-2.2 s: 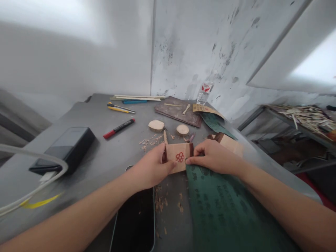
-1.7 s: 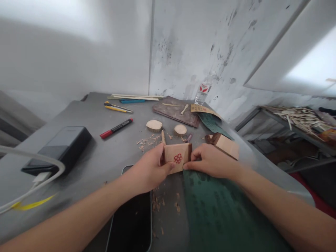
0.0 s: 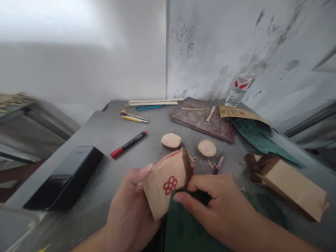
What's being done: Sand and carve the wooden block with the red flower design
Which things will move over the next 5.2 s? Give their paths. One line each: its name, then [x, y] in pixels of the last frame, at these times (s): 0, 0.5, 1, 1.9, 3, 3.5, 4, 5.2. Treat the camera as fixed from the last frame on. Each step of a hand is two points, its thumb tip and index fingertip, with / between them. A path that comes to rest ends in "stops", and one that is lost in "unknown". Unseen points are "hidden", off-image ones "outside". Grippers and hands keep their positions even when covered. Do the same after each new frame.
wooden block with red flower design: [167, 184] [168, 191] [164, 187] [168, 197] [167, 202] [165, 205] [163, 200] [165, 203]
green sandpaper sheet: [193, 233] [187, 246] [203, 236] [189, 251] outside outside [203, 246] outside
left hand: [156, 164]/[183, 164] [157, 173]/[177, 184] [154, 172]/[182, 169] [166, 183]/[180, 207] [163, 185]/[194, 187] [158, 184]/[181, 192] [158, 181]/[179, 186] [157, 183]/[183, 174]
right hand: [175, 196]/[192, 207] [172, 200]/[193, 216] [177, 189]/[196, 205] [169, 207]/[187, 224] [168, 212]/[191, 233] [173, 205]/[197, 225] [178, 198]/[201, 217] [179, 205]/[202, 224]

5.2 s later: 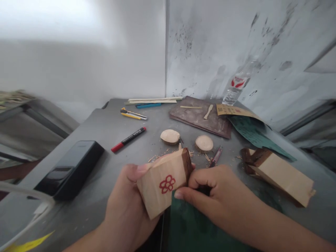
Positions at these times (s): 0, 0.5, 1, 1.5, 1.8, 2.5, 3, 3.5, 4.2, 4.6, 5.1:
wooden block with red flower design: [164, 183] [165, 185] [164, 187] [164, 187] [166, 193] [167, 199] [165, 188] [160, 185] [164, 201] [167, 212] [167, 201]
green sandpaper sheet: [198, 230] [201, 223] [200, 227] [198, 229] [202, 222] [209, 220] [206, 220] [204, 225] [201, 226] [197, 230] [204, 228]
left hand: [157, 167]/[181, 159] [155, 166]/[167, 170] [165, 170]/[174, 179] [160, 169]/[177, 174] [167, 170]/[194, 169] [170, 158]/[199, 182] [155, 151]/[187, 175] [151, 143]/[184, 178] unknown
right hand: [177, 192]/[198, 208] [180, 179]/[202, 198] [183, 183]/[207, 200] [180, 190]/[203, 207] [184, 180]/[210, 199] [188, 176]/[215, 195] [187, 177]/[209, 194] [186, 184]/[207, 202] [185, 186]/[200, 208] [184, 191]/[199, 213] [187, 187]/[203, 208]

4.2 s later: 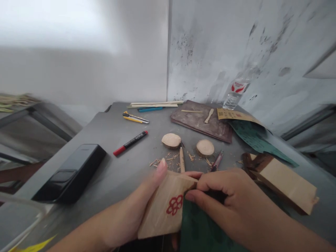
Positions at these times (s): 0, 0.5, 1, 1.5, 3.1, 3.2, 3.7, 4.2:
wooden block with red flower design: [166, 205] [169, 217] [169, 206] [172, 211] [171, 220] [172, 215] [176, 203] [174, 208]
green sandpaper sheet: [203, 232] [199, 236] [206, 234] [209, 236] [204, 237] [203, 236] [180, 248] [196, 238]
right hand: [186, 190]/[201, 213] [186, 196]/[200, 218] [188, 192]/[204, 213] [190, 196]/[206, 218] [187, 193]/[212, 218] [187, 191]/[210, 217] [178, 229]/[191, 244] [184, 199]/[200, 225]

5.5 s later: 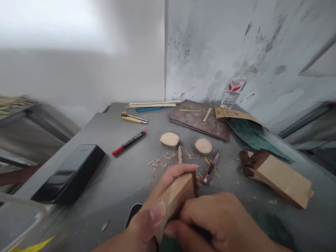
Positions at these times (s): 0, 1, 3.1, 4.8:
wooden block with red flower design: [174, 201] [159, 197] [162, 199] [168, 201]
green sandpaper sheet: [172, 245] [213, 221] [180, 239] hidden
left hand: [162, 201]/[195, 165] [138, 168]/[186, 137] [139, 206]/[175, 154] [160, 197]/[182, 160]
right hand: [175, 209]/[197, 235] [200, 167]/[225, 196] [180, 212]/[186, 234] unknown

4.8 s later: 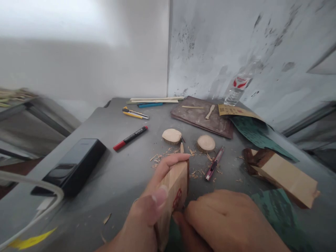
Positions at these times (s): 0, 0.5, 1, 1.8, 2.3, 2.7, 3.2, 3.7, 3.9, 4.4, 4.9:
wooden block with red flower design: [174, 198] [172, 200] [175, 198] [168, 197] [170, 199] [171, 200] [168, 198] [171, 200] [170, 202] [169, 202] [165, 196]
left hand: [166, 194]/[188, 157] [152, 184]/[190, 148] [172, 175]/[205, 146] [154, 164]/[191, 151] [156, 171]/[195, 151] [156, 173]/[198, 146] [146, 180]/[183, 156] [154, 187]/[184, 155] [169, 176]/[184, 156] [150, 191]/[172, 154] [153, 156]/[186, 133]

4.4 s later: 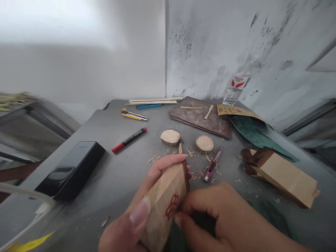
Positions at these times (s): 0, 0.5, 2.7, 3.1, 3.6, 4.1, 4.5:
wooden block with red flower design: [165, 204] [159, 199] [158, 191] [163, 198] [166, 200] [157, 193] [162, 200]
green sandpaper sheet: [178, 241] [181, 241] hidden [182, 238] [180, 240] [178, 243] [186, 238]
left hand: [145, 194]/[170, 155] [146, 159]/[181, 134] [134, 164]/[176, 145] [151, 171]/[183, 145] [149, 198]/[174, 160] [131, 175]/[171, 149] [146, 167]/[185, 152]
right hand: [182, 218]/[182, 244] [167, 213]/[177, 222] unknown

